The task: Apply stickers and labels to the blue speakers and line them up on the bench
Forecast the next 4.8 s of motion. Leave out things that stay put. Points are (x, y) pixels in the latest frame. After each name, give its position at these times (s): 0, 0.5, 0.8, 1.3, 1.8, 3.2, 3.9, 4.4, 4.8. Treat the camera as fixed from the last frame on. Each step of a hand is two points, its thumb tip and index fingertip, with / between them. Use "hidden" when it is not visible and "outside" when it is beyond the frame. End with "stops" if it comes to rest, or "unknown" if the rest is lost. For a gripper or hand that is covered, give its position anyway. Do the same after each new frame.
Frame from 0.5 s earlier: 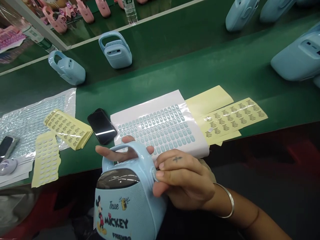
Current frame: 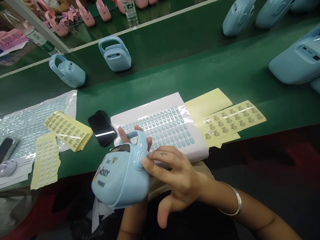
blue Mickey speaker: (134, 169) (139, 148) (141, 139) (148, 137) (150, 135) (152, 136) stops
right hand: (152, 219)/(146, 165) (189, 151)/(184, 142) (189, 150)/(187, 145) (188, 146)/(186, 146) (187, 146)/(187, 147) (141, 148)/(145, 152) (141, 149)/(141, 150) (141, 152)/(139, 152) (139, 150)/(141, 150)

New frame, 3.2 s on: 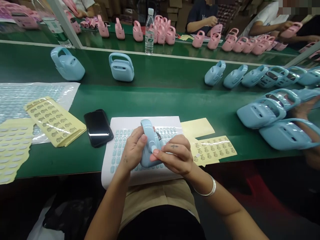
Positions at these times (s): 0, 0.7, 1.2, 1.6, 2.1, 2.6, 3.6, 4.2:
blue Mickey speaker: (151, 145) (151, 145) (151, 146) (151, 146) (152, 146) (145, 146) (161, 68) (161, 68)
blue Mickey speaker: (215, 73) (215, 73) (215, 73) (215, 73) (215, 73) (215, 73) (212, 58) (171, 125)
left hand: (144, 134)/(155, 129) (149, 134)/(156, 135) (150, 136)/(156, 136) (149, 136)/(157, 133) (149, 135)/(156, 132) (148, 143)/(147, 131) (145, 129)/(149, 125) (166, 135)/(179, 128)
right hand: (152, 151)/(155, 155) (151, 152)/(150, 153) (152, 154)/(149, 153) (151, 152)/(149, 153) (150, 179)/(156, 119) (136, 111)/(135, 126) (201, 61)/(206, 58) (172, 99)/(166, 94)

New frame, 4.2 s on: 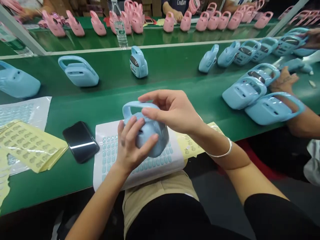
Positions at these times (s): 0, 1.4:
blue Mickey speaker: (149, 130) (131, 159)
left hand: (151, 138)/(156, 132) (143, 177)/(120, 151)
right hand: (140, 104)/(137, 97) (171, 155)/(169, 157)

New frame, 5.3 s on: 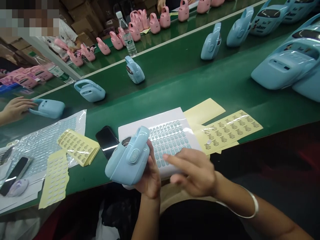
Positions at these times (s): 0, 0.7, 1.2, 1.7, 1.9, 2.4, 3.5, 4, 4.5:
blue Mickey speaker: (129, 159) (159, 134) (172, 130) (173, 129) (173, 129) (177, 129) (176, 128) (160, 130) (168, 132)
yellow label sheet: (230, 129) (230, 129) (230, 129) (230, 129) (230, 129) (230, 129) (230, 129) (223, 133) (222, 131)
left hand: (139, 160)/(150, 141) (150, 139)/(169, 122) (171, 138)/(174, 118) (174, 138)/(174, 122) (175, 137)/(174, 122) (175, 136)/(173, 122) (178, 136)/(174, 120) (166, 135)/(158, 123) (152, 137)/(160, 123)
right hand: (171, 180)/(162, 157) (214, 139)/(210, 137) (211, 141)/(213, 144) (211, 148)/(215, 149) (210, 140)/(212, 142) (211, 144)/(214, 147) (190, 133)/(193, 137) (209, 124)/(214, 125) (191, 111)/(191, 115)

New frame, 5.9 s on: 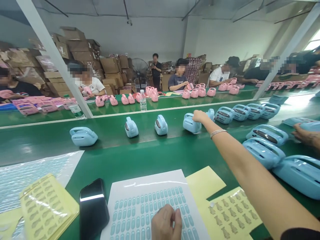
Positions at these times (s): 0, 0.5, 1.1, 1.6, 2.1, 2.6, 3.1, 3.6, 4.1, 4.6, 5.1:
small blue oval sticker: hidden hidden hidden hidden hidden (200, 227) outside outside outside outside outside

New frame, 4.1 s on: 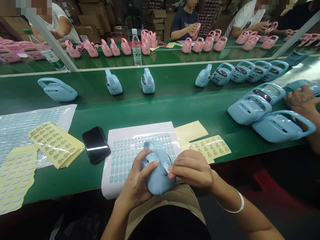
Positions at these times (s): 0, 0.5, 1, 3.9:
right hand: (169, 173)/(171, 171) (170, 172)/(171, 170) (169, 169)/(169, 169) (153, 165)/(156, 168)

